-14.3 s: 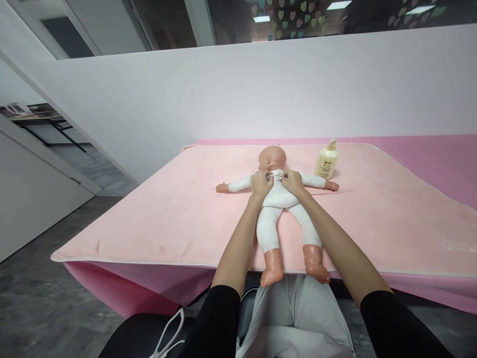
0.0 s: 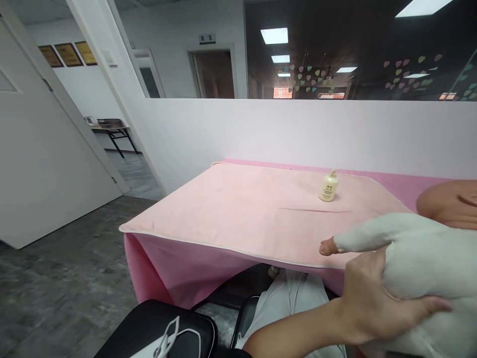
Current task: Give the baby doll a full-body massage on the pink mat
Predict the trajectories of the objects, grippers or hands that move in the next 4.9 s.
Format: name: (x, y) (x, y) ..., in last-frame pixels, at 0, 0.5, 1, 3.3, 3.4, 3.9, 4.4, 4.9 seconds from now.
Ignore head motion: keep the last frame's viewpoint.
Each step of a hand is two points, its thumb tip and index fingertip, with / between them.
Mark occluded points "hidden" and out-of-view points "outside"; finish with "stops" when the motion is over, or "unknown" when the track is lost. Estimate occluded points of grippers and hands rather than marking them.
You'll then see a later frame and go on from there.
baby doll with white cloth body: hidden (367, 223) (307, 203) (296, 211) stops

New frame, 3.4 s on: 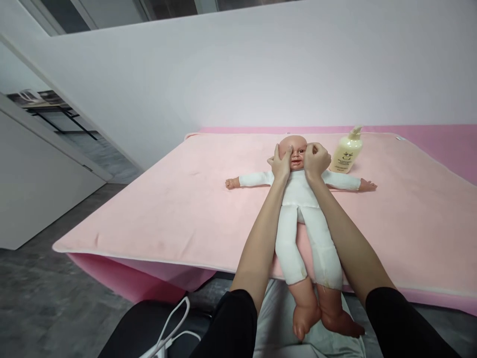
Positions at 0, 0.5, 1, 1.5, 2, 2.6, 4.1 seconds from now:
left hand: (289, 146)/(276, 147) (294, 150)/(284, 145) (294, 148)/(287, 139) stops
right hand: (312, 147)/(305, 149) (308, 149)/(309, 147) (301, 148)/(302, 140) (306, 149)/(302, 143) (303, 149)/(307, 145) (304, 148)/(305, 143) (306, 146)/(304, 143)

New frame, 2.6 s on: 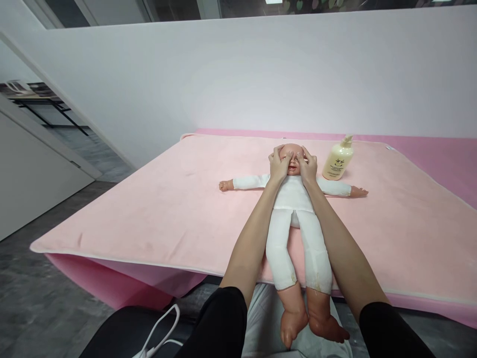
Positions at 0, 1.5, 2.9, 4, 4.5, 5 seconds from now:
left hand: (290, 152)/(284, 146) (283, 152)/(283, 146) (285, 154)/(283, 146) (282, 153)/(282, 146) (295, 166)/(283, 150) (290, 169)/(281, 154)
right hand: (298, 152)/(300, 148) (301, 151)/(299, 148) (301, 153)/(301, 149) (300, 153)/(302, 148) (303, 154)/(300, 151) (289, 166)/(300, 156)

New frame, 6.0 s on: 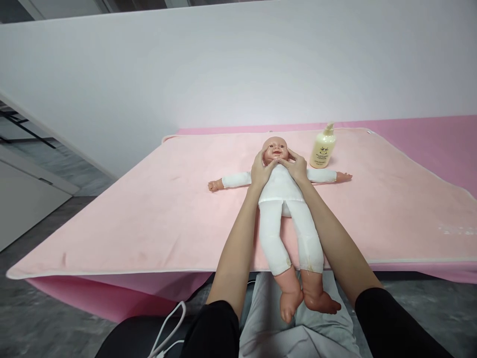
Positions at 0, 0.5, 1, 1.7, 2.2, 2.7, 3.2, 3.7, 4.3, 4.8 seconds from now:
left hand: (277, 159)/(269, 148) (274, 159)/(267, 150) (265, 156)/(265, 150) (275, 160)/(267, 151) (269, 158)/(267, 150) (274, 161)/(267, 151) (268, 159)/(267, 151) (275, 160)/(267, 151) (274, 159)/(269, 150) (279, 162)/(268, 151)

